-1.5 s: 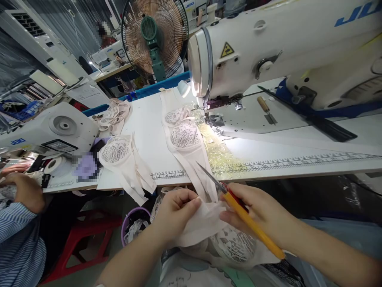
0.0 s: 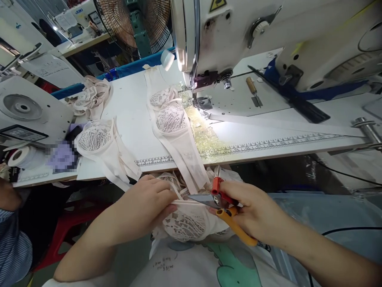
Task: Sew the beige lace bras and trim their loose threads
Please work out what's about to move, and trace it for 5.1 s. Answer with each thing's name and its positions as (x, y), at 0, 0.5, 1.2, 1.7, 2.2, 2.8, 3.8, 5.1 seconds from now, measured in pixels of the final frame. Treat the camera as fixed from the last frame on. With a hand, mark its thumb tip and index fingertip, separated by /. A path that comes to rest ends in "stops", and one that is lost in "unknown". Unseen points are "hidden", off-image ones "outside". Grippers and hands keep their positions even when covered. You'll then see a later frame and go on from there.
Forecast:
scissors with red and orange handles: (222, 206) (234, 214) (251, 225) (256, 217) (269, 204) (260, 157) (248, 132) (248, 132)
beige lace bra piece: (186, 219) (186, 223) (191, 216) (191, 222) (205, 219) (209, 224) (180, 201) (188, 230)
left hand: (174, 206)/(173, 209) (152, 222)/(162, 230) (165, 194)/(161, 200) (165, 190)/(166, 189) (194, 182)/(194, 161) (212, 182)/(224, 162) (163, 178)/(166, 177) (150, 226)/(156, 228)
right hand: (223, 212)/(229, 210) (229, 212)/(227, 216) (229, 211)/(231, 219) (230, 214)/(231, 217) (249, 219)/(254, 218) (224, 175)/(228, 173) (217, 170)/(213, 156) (221, 216)/(206, 210)

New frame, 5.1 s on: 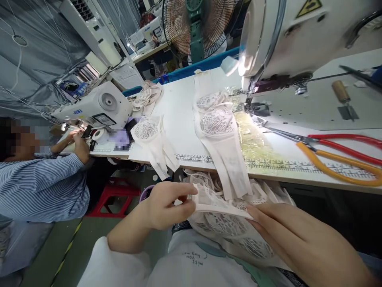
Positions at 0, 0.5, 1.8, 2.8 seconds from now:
beige lace bra piece: (224, 223) (221, 213) (206, 184) (198, 180)
left hand: (189, 205)/(195, 208) (189, 198)/(192, 198) (174, 148)/(170, 145) (212, 150)/(209, 145)
right hand: (266, 226)/(246, 215) (261, 223)/(240, 211) (299, 200)/(284, 198) unknown

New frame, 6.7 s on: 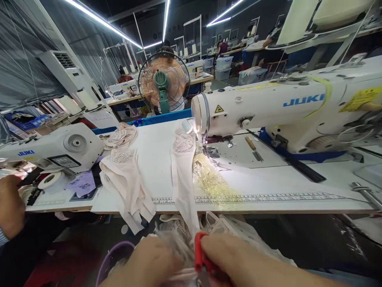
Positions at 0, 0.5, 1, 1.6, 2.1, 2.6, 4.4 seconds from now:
scissors with red and orange handles: (202, 263) (216, 225) (203, 206) (199, 207) (227, 215) (226, 256) (255, 255)
beige lace bra piece: (179, 259) (188, 246) (200, 236) (199, 236) (194, 235) (190, 241) (210, 255)
right hand: (210, 274)/(212, 276) (211, 226)/(219, 224) (204, 216)/(210, 210) (200, 215)/(206, 210) (206, 225)/(213, 218) (215, 271)/(228, 274) (248, 261)/(236, 249)

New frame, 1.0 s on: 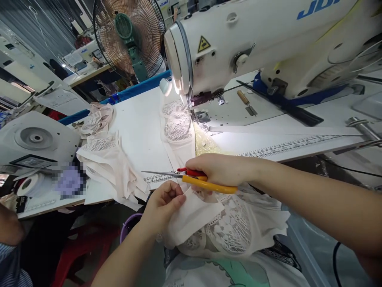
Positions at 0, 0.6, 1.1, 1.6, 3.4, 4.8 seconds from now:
scissors with red and orange handles: (194, 179) (189, 181) (220, 182) (221, 218) (248, 210) (258, 220)
beige lace bra piece: (191, 215) (188, 216) (186, 215) (184, 222) (208, 230) (207, 240)
left hand: (185, 195)/(180, 197) (186, 193)/(181, 195) (182, 191)/(183, 195) (182, 193)/(180, 202) (206, 214)/(206, 218) (199, 210)/(195, 191)
right hand: (196, 188)/(201, 182) (192, 188)/(197, 182) (198, 197)/(205, 189) (212, 234)/(225, 232) (242, 216)/(230, 209) (244, 232)/(255, 233)

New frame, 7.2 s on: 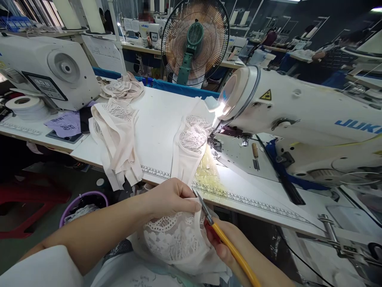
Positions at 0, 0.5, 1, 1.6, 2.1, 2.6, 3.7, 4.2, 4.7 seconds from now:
scissors with red and orange handles: (220, 233) (239, 229) (184, 253) (160, 263) (215, 256) (286, 248) hidden (223, 210) (195, 235)
beige lace bra piece: (179, 238) (173, 235) (152, 240) (134, 250) (107, 221) (116, 131) stops
beige lace bra piece: (190, 145) (190, 145) (190, 145) (190, 145) (190, 145) (190, 145) hidden (176, 202) (163, 240)
left hand: (203, 210)/(195, 217) (199, 206)/(182, 213) (170, 207)/(162, 209) (138, 218)/(130, 221) (87, 214)/(87, 209) (155, 138)/(160, 134) unknown
right hand: (221, 248)/(211, 244) (214, 232)/(218, 232) (196, 253)/(193, 262) (169, 268)/(163, 264) unknown

